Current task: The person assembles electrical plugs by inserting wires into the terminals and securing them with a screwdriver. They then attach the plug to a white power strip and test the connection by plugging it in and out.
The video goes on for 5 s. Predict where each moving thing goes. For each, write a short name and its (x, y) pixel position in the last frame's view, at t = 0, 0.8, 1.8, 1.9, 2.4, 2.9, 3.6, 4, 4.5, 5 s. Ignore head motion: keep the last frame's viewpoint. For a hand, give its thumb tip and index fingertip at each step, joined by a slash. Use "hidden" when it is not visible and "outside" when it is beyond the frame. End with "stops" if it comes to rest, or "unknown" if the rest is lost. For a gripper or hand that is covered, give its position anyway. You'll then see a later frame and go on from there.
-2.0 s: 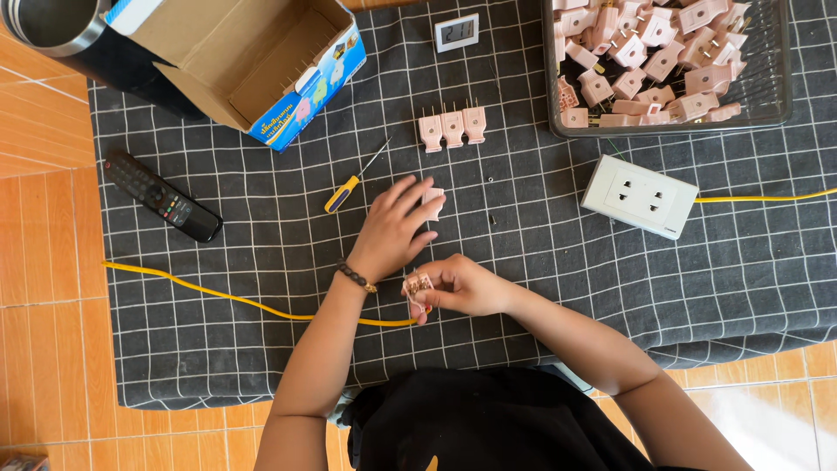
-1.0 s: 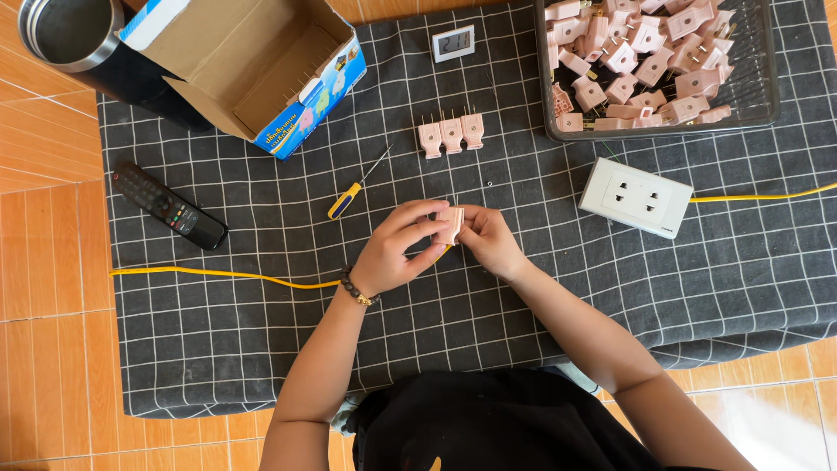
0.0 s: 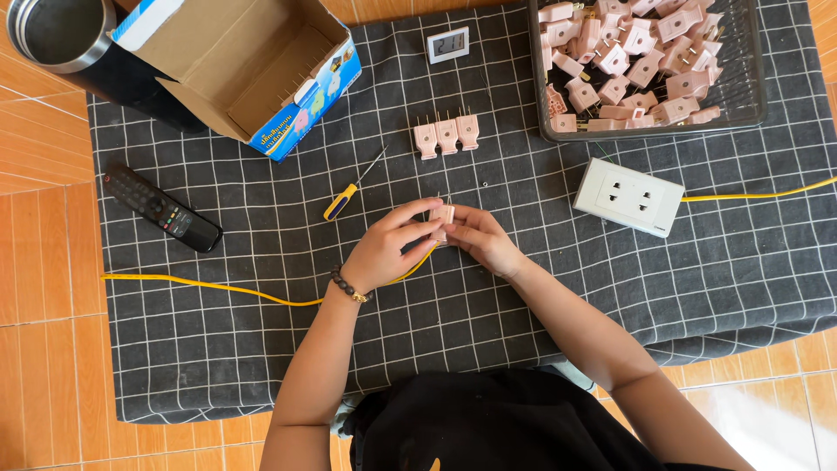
pink plug with yellow cord: (443, 222) (440, 236) (415, 278) (415, 276) (454, 198) (445, 208) (446, 208) (446, 206) (438, 211) (438, 215)
small dark screw: (488, 226) (488, 226) hidden hidden (436, 211) (444, 219) (442, 215) (439, 218) hidden hidden
left hand: (435, 240)/(446, 225) (452, 243)/(456, 220) (488, 224)/(483, 222) (481, 217)/(479, 215) (427, 211)/(432, 200) (442, 223)/(443, 218) (434, 218)/(436, 214) (434, 220)/(434, 217) (436, 221)/(431, 220) (439, 221)/(436, 205)
right hand: (446, 225)/(427, 209) (429, 256)/(436, 254) (416, 297)/(407, 297) (415, 295)/(407, 295) (444, 203)/(435, 196) (435, 225)/(431, 207) (435, 224)/(429, 206) (437, 222)/(441, 205) (432, 229)/(434, 211) (435, 233)/(432, 213)

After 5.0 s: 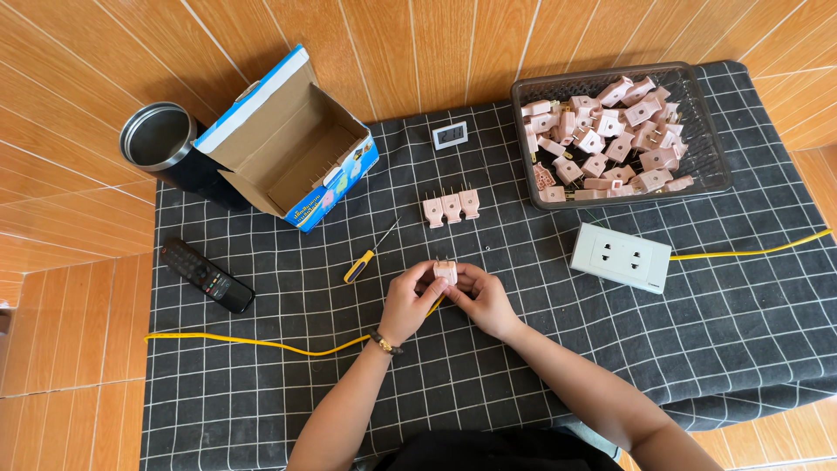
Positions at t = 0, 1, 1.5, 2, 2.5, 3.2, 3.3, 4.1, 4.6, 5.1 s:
pink plug with yellow cord: (445, 272) (454, 275) (455, 274) (459, 267) (455, 266) (451, 263) (452, 264) (449, 266) (450, 264) (462, 248)
left hand: (446, 277)/(443, 263) (476, 253)/(486, 241) (487, 263)/(486, 259) (458, 253)/(460, 254) (440, 267)/(451, 265) (446, 266)/(455, 261) (446, 267)/(455, 261) (446, 265)/(451, 272) (443, 261)/(438, 262) (359, 252)/(363, 232)
right hand: (443, 289)/(439, 270) (448, 287)/(445, 268) (449, 286)/(446, 268) (457, 279)/(457, 256) (451, 280)/(455, 256) (448, 278)/(452, 256) (448, 279)/(451, 256) (442, 283)/(447, 260) (442, 278)/(445, 264) (454, 259)/(456, 249)

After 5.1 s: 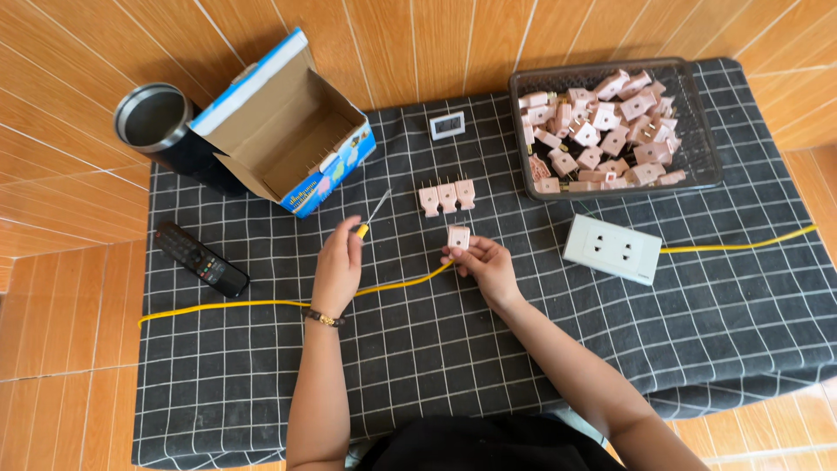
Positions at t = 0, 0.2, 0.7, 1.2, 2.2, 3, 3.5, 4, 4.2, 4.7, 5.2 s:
yellow-handled screwdriver: (364, 229) (382, 238) (421, 278) (432, 271) (441, 262) hidden hidden (451, 256) stops
left hand: (355, 240)/(359, 220) (393, 247)/(377, 236) (421, 289)/(419, 276) (431, 283)/(436, 278) (460, 268)/(464, 247) (453, 255)/(460, 227) (455, 256)/(467, 249) (461, 258)/(471, 251) (440, 253)/(457, 227) (460, 262)/(472, 250) (457, 256)/(472, 249)

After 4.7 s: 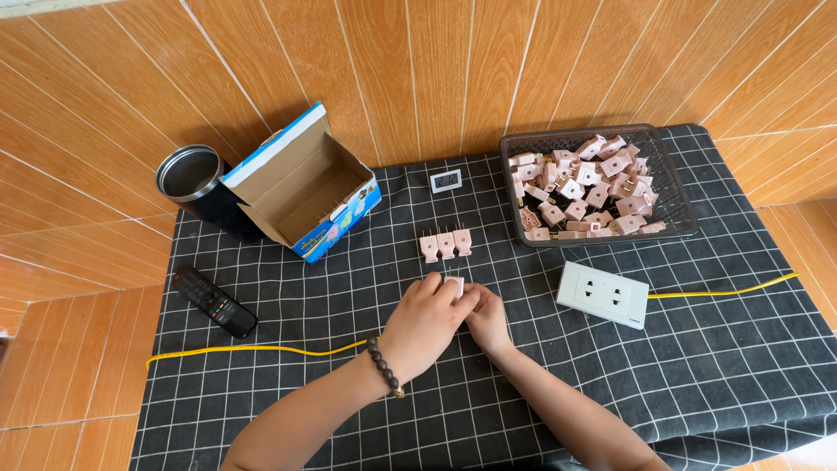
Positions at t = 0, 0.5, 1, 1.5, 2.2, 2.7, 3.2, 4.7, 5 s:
yellow-handled screwdriver: (451, 296) (451, 297) (453, 295) (441, 311) (426, 330) (377, 287) (359, 264) stops
left hand: (460, 301)/(472, 290) (457, 295)/(472, 289) (455, 297)/(473, 290) (455, 300)/(473, 289) (428, 338)/(436, 325) (379, 296)/(382, 283) (481, 354)/(485, 349) (445, 302)/(450, 290) (444, 300)/(450, 290)
right hand: (454, 299)/(454, 287) (453, 294)/(455, 286) (454, 297)/(457, 288) (454, 297)/(458, 285) (460, 302)/(468, 290) (453, 301)/(460, 289) (463, 295)/(466, 294) (595, 321)/(620, 264) (583, 324)/(601, 270)

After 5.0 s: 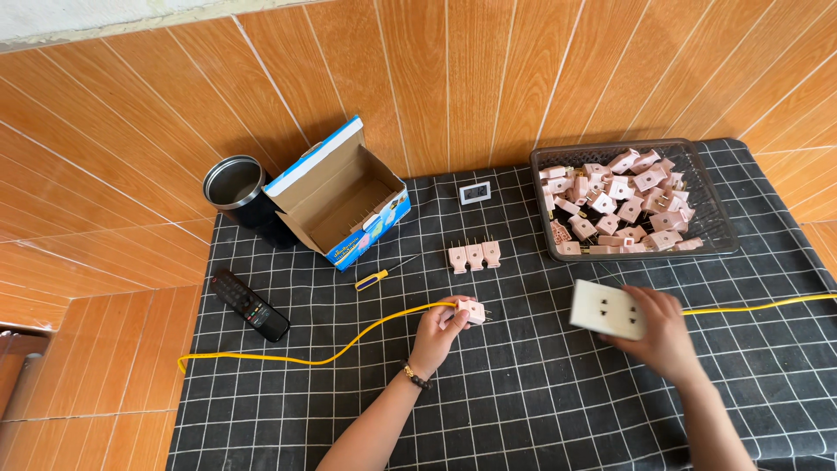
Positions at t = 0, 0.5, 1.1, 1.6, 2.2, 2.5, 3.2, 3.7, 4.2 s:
white power strip: (617, 311) (499, 327) (488, 319) stops
right hand: (607, 340)/(626, 286) (499, 358)/(499, 294) (483, 351)/(486, 292) (477, 353)/(487, 291) (483, 326)/(483, 294) stops

